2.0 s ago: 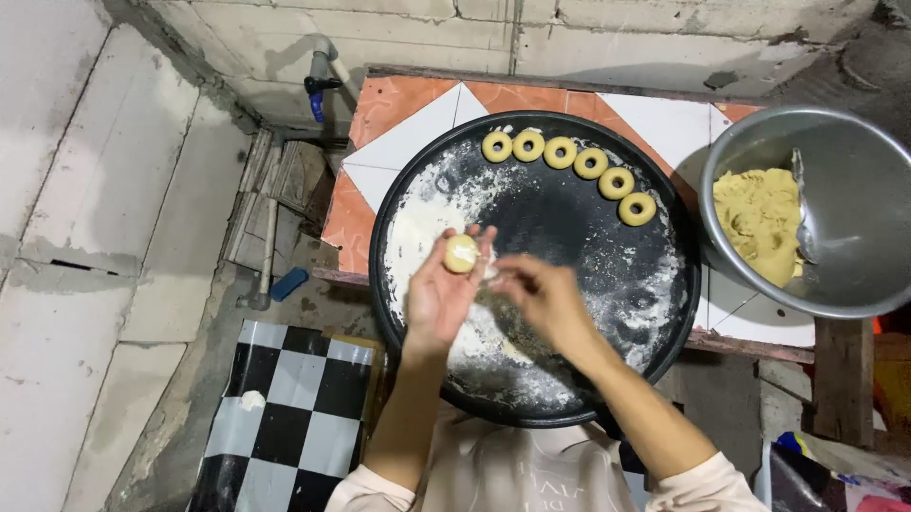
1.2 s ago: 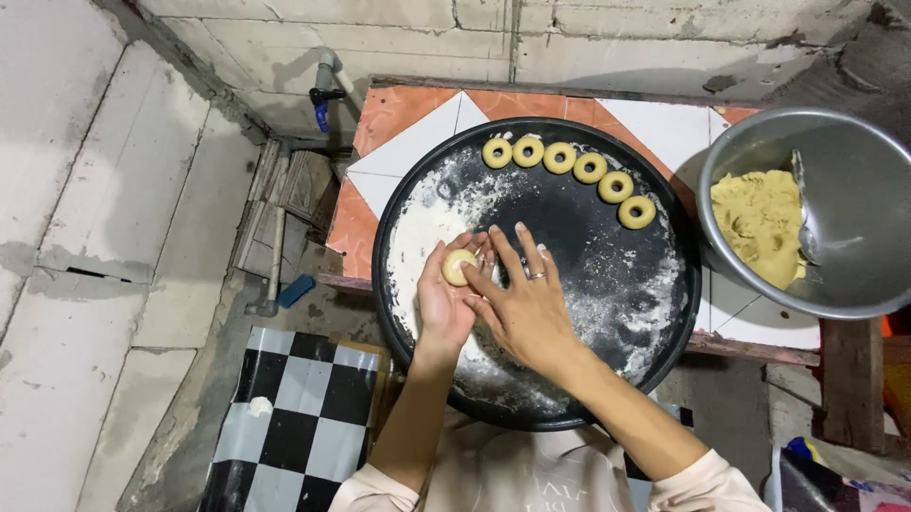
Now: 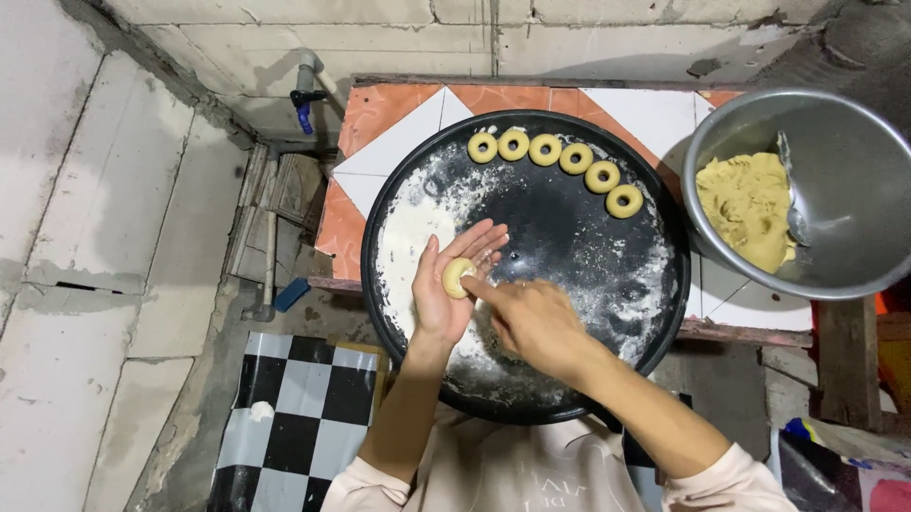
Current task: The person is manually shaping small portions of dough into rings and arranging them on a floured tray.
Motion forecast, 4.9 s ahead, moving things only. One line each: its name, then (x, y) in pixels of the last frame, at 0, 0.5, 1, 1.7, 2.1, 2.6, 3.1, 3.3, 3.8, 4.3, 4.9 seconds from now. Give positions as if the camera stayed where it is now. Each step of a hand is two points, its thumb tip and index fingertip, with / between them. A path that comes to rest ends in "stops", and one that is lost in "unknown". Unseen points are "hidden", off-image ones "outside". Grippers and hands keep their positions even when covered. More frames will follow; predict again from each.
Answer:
small yellow dough ring: (458, 277) (465, 277) (477, 264) (493, 243) (499, 253) (504, 258) (494, 261) (494, 264) (476, 253) (470, 288) (395, 288)
left hand: (429, 238)/(487, 222) (458, 240)/(506, 228) (490, 236)/(521, 238) (507, 247)/(506, 221) (503, 256)/(502, 242) (500, 273)/(499, 226) (504, 294)/(497, 231) (505, 297)/(500, 247) (461, 254)/(463, 234) (439, 275)/(450, 261) (371, 260)/(395, 251)
right hand: (500, 313)/(467, 278) (507, 305)/(474, 289) (498, 304)/(475, 287) (507, 313)/(481, 249) (518, 318)/(490, 242) (522, 320)/(485, 247) (516, 322)/(478, 253) (512, 319)/(475, 253) (478, 291)/(477, 272) (475, 336)/(476, 291) (457, 299)/(462, 270)

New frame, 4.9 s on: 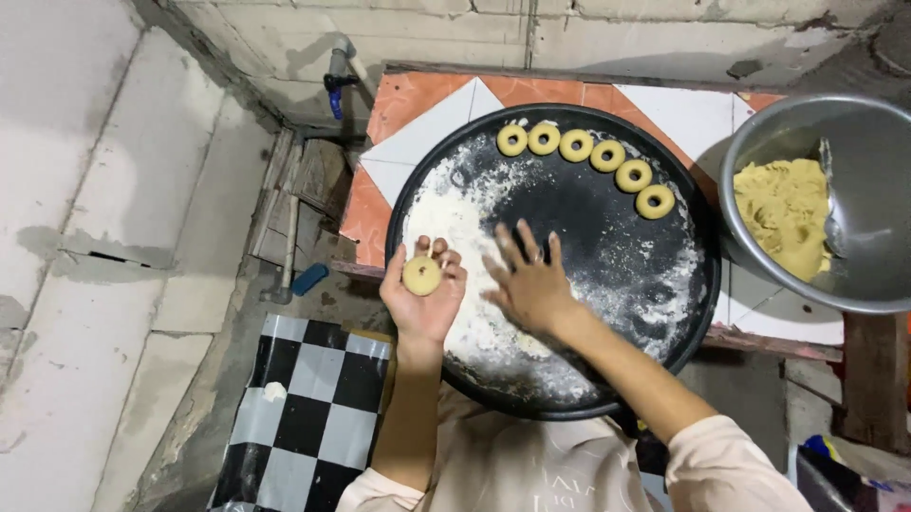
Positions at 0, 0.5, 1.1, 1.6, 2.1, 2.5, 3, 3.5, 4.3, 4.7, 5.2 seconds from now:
small yellow dough ring: (421, 276) (444, 271) (477, 277) (497, 273) (499, 269) (501, 272) (498, 268) (517, 265) (549, 262) (555, 278) (557, 272)
left hand: (400, 246)/(423, 239) (413, 235)/(450, 217) (454, 238)/(497, 224) (482, 242)/(501, 234) (492, 242)/(506, 238) (496, 244)/(516, 242) (492, 237)/(512, 234) (509, 257)/(541, 236) (555, 279)/(554, 245) (571, 307)/(581, 250) (559, 285)/(556, 258)
right hand: (482, 291)/(487, 262) (505, 283)/(499, 251) (484, 319)/(484, 290) (499, 297)/(499, 293) (500, 294)/(506, 298) (499, 310)/(501, 296) (501, 306)/(505, 281) (549, 270)/(505, 274) (616, 251)/(538, 258) (618, 256)/(538, 268) (613, 264)/(539, 270)

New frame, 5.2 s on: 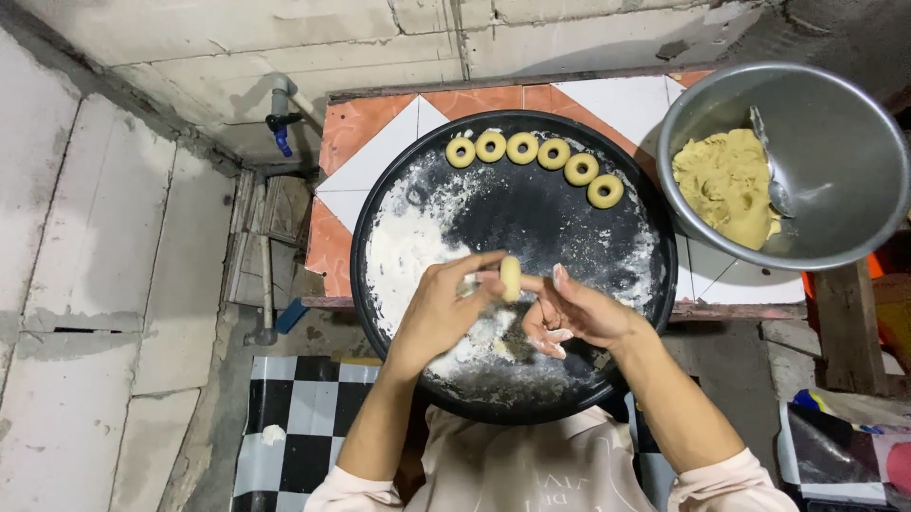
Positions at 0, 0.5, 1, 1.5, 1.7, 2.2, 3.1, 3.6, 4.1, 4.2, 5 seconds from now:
small yellow dough ring: (510, 279) (515, 291) (518, 283) (526, 280) (525, 292) (520, 286) (515, 287) (514, 284) (492, 268) (482, 268) (504, 274)
left hand: (507, 294)/(506, 266) (528, 331)/(532, 272) (526, 310)/(523, 259) (510, 293)/(514, 245) (525, 324)/(528, 262) (535, 321)/(533, 261) (527, 314)/(522, 264) (519, 303)/(510, 269) (477, 264)/(485, 238) (458, 259)/(477, 237) (476, 274)/(502, 239)
right hand: (563, 263)/(497, 278) (560, 276)/(498, 283) (553, 257)/(488, 317) (538, 239)/(532, 351) (531, 246)/(534, 348) (521, 252)/(533, 342) (504, 299)/(529, 337) (524, 281)/(508, 328) (492, 329)/(508, 289) (503, 323)/(516, 286) (508, 310)/(508, 288)

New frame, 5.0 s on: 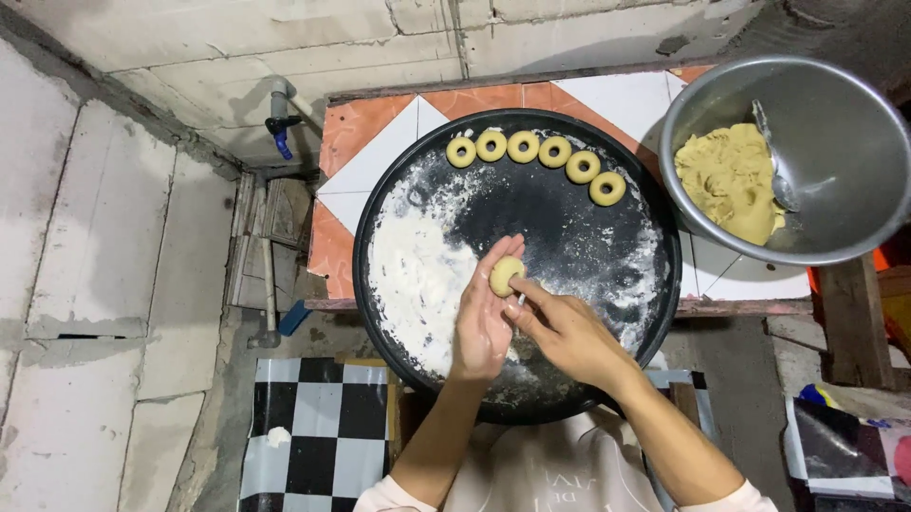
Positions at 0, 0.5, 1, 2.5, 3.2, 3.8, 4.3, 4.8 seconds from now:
small yellow dough ring: (507, 276) (521, 279) (535, 233) (517, 279) (517, 280) (495, 277) stops
left hand: (479, 277)/(505, 241) (530, 309)/(523, 254) (487, 275)/(487, 256) (496, 255)/(529, 247) (493, 261)/(523, 256) (465, 250)/(490, 260) (472, 248)/(494, 261) (465, 242)/(494, 267)
right hand: (512, 312)/(511, 289) (550, 272)/(518, 282) (518, 260)/(535, 246) (522, 305)/(518, 283) (509, 303)/(514, 282) (522, 302)/(520, 278) (512, 303)/(513, 287) (502, 321)/(504, 307)

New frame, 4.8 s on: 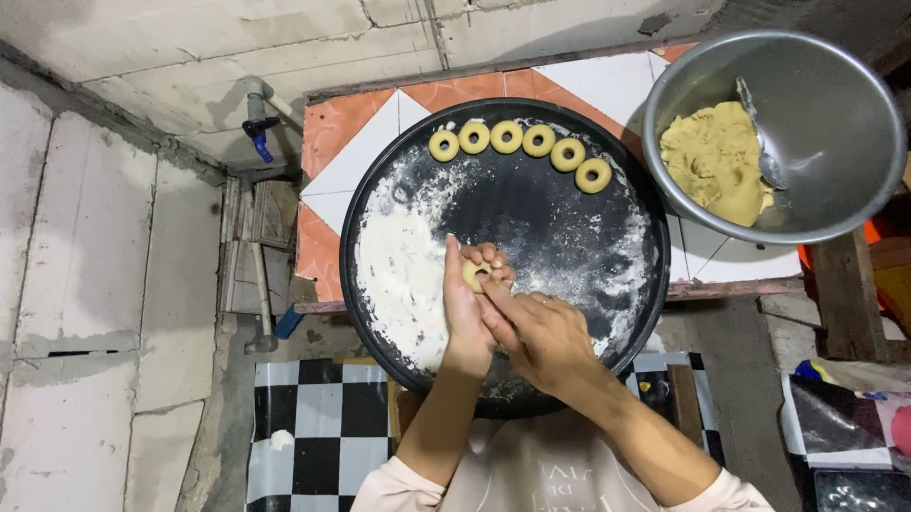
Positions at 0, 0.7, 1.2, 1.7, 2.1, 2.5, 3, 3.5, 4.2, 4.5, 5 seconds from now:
small yellow dough ring: (477, 274) (476, 282) (491, 293) (500, 303) (504, 305) (461, 263) (492, 288) (510, 289) (538, 292) (530, 302) (521, 299)
left hand: (446, 236)/(477, 260) (496, 249)/(514, 284) (516, 263)/(528, 295) (530, 279)/(535, 314) (543, 281)/(536, 314) (438, 222)/(468, 250) (523, 275)/(528, 293) (553, 313)/(542, 312) (540, 330)/(532, 266) (540, 331)/(537, 275) (540, 331)/(537, 287)
right hand: (484, 316)/(487, 300) (499, 310)/(481, 292) (558, 294)/(484, 301) (590, 279)/(498, 357) (572, 271)/(482, 333) (558, 331)/(508, 263) (598, 249)/(525, 213) (629, 243)/(523, 210) (614, 263)/(523, 221) (589, 270)/(507, 237) (557, 297)/(506, 262)

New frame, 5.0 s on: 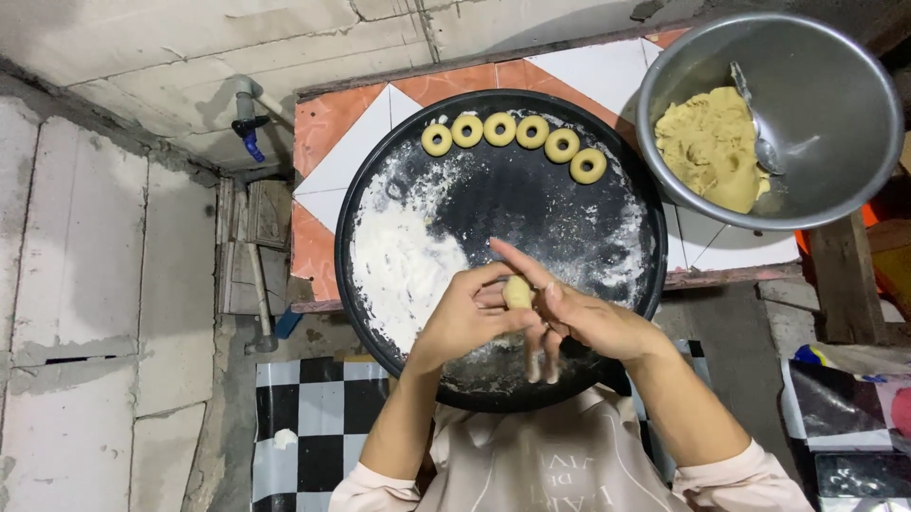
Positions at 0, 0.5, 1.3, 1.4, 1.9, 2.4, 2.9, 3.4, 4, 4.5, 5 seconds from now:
small yellow dough ring: (518, 293) (490, 267) (510, 220) (501, 231) (498, 232) (508, 226) (502, 222) (496, 245) (526, 244) (518, 252) (481, 257)
left hand: (538, 324)/(535, 280) (496, 266)/(497, 231) (498, 238)/(483, 207) (487, 240)/(488, 212) (505, 246)/(497, 223) (510, 244)/(512, 217) (506, 231)/(501, 222) (483, 231)/(499, 257) (524, 259)/(509, 229) (508, 246)/(513, 221) (464, 232)/(480, 237)
right hand: (555, 290)/(503, 256) (541, 273)/(517, 232) (513, 238)/(496, 204) (519, 250)/(489, 213) (509, 249)/(489, 211) (535, 223)/(526, 189) (531, 235)/(524, 201) (509, 255)/(510, 219) (530, 251)/(536, 219) (518, 275)/(522, 222) (522, 269)/(510, 246)

